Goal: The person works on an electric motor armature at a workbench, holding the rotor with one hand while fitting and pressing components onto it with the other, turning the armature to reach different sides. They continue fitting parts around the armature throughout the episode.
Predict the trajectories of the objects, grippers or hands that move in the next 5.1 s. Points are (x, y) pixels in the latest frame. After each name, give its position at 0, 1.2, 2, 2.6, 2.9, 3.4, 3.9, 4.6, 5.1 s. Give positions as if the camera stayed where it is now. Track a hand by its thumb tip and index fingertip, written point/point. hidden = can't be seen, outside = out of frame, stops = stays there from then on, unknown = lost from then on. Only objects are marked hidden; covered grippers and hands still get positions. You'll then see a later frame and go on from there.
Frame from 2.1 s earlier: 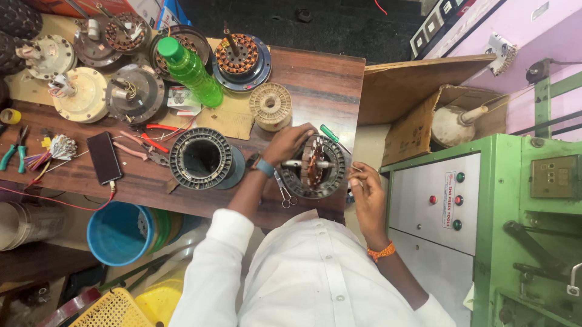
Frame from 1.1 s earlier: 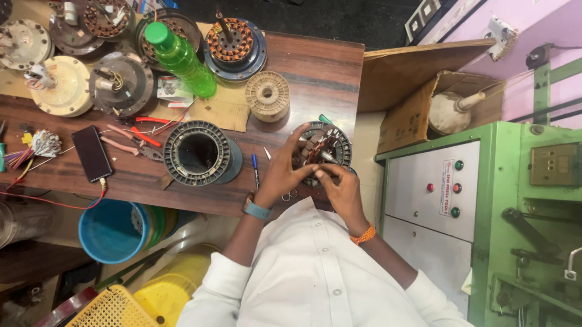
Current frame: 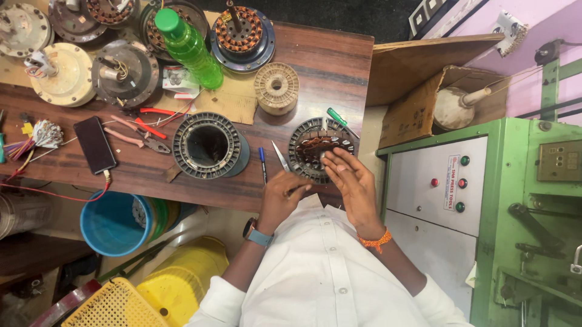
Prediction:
left hand: (307, 187)/(309, 181) (323, 150)/(318, 150) (335, 151)/(337, 127) (337, 147)/(337, 128) (337, 145)/(338, 124) (339, 145)/(340, 126) (339, 154)/(335, 141) (330, 144)/(322, 143) (333, 148)/(330, 130)
right hand: (341, 165)/(335, 150) (338, 120)/(339, 116) (357, 139)/(356, 139) (346, 127)/(346, 128) (344, 108)/(345, 113) (350, 139)/(351, 139) (331, 170)/(333, 166) (326, 121)/(328, 124) (349, 137)/(352, 137)

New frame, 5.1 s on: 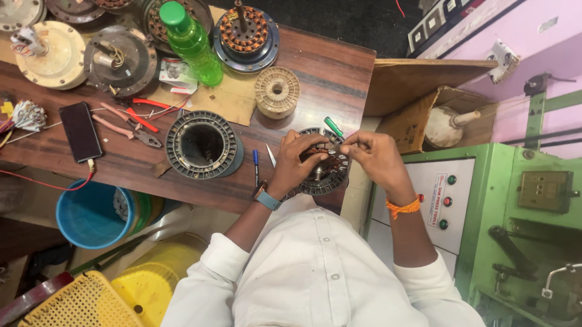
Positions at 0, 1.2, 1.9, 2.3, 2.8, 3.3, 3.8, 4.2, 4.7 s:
left hand: (327, 158)/(326, 140) (332, 158)/(322, 133) (326, 162)/(321, 160) (320, 157)/(315, 156) (332, 158)/(326, 136) (327, 159)/(333, 146) (318, 159)/(313, 159) (318, 152)/(312, 152) (325, 155)/(326, 137)
right hand: (344, 149)/(346, 149) (347, 141)/(345, 139) (337, 169)/(338, 164) (323, 133)/(326, 130) (338, 132)/(339, 133) (329, 166)/(331, 161) (334, 154)/(337, 148) (325, 129)/(327, 130) (346, 152)/(346, 148)

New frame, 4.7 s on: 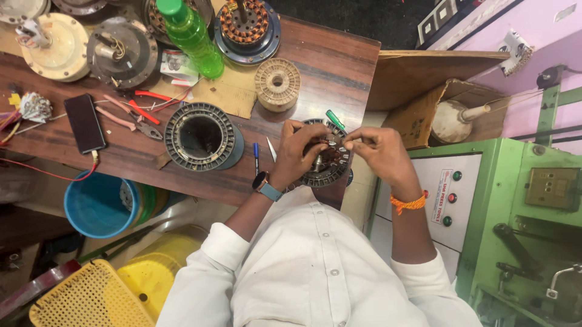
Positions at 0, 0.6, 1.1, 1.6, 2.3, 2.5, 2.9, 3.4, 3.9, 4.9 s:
left hand: (325, 149)/(326, 130) (330, 158)/(325, 155) (324, 145)/(316, 146) (325, 148)/(327, 126) (321, 146)/(314, 147) (323, 143)/(314, 145) (326, 148)/(323, 117) (326, 157)/(329, 146) (318, 148)/(312, 149) (325, 155)/(328, 148)
right hand: (346, 145)/(347, 141) (333, 168)/(334, 163) (323, 124)/(325, 124) (343, 149)/(345, 144) (330, 124)/(334, 122) (325, 121)/(328, 122) (347, 134)/(348, 135) (327, 160)/(330, 155) (331, 130)/(333, 127) (327, 161)/(329, 155)

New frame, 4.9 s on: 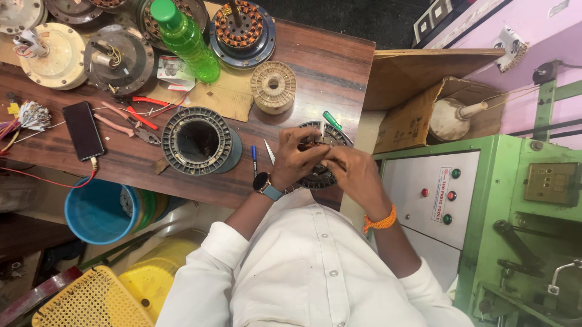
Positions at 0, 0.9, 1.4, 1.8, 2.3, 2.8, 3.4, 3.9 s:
left hand: (323, 156)/(325, 149) (323, 147)/(328, 128) (322, 149)/(332, 133) (330, 162)/(327, 157) (325, 155)/(321, 154) (333, 153)/(325, 138) (333, 156)/(333, 145) (333, 160)/(329, 150)
right hand: (324, 162)/(326, 155) (339, 130)/(339, 130) (342, 158)/(345, 155) (333, 176)/(336, 171) (332, 139)/(336, 135) (345, 133)/(346, 133) (336, 161)/(339, 157) (337, 165)/(340, 161)

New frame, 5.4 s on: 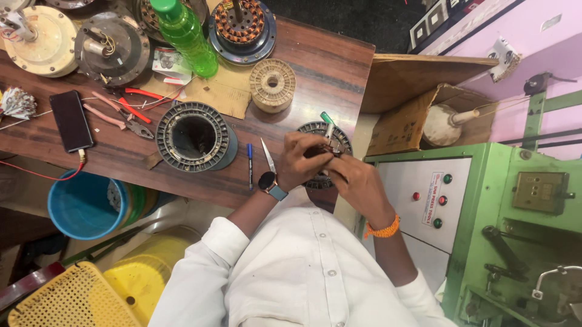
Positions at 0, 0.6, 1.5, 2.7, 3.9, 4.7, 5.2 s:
left hand: (330, 162)/(329, 156) (324, 147)/(318, 147) (328, 165)/(332, 153) (334, 153)/(341, 132) (329, 148)/(326, 140) (330, 158)/(340, 145) (329, 153)/(320, 153)
right hand: (329, 171)/(328, 166) (326, 124)/(327, 124) (330, 165)/(336, 164) (361, 149)/(360, 151) (342, 130)/(338, 130) (334, 166)/(336, 160) (341, 160)/(345, 154)

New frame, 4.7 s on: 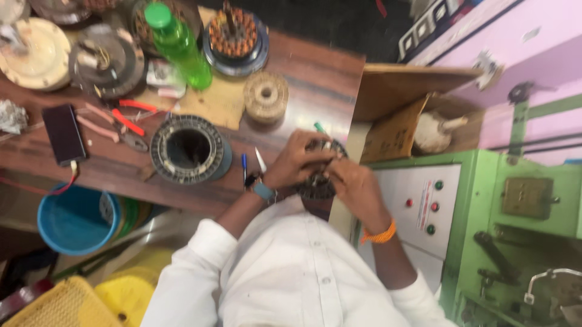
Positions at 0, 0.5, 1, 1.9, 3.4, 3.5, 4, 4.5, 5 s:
left hand: (324, 167)/(334, 154) (323, 162)/(314, 162) (321, 157)/(315, 157) (320, 158)/(314, 158) (319, 159)/(313, 158) (319, 156)/(313, 155) (330, 164)/(334, 145) (323, 170)/(327, 163) (322, 157)/(315, 156)
right hand: (328, 175)/(330, 170) (335, 169)/(339, 163) (325, 138)/(325, 139) (336, 133)/(336, 132) (336, 142)/(337, 141) (332, 136)/(331, 135) (349, 157)/(350, 158) (323, 177)/(328, 172) (330, 137)/(332, 135)

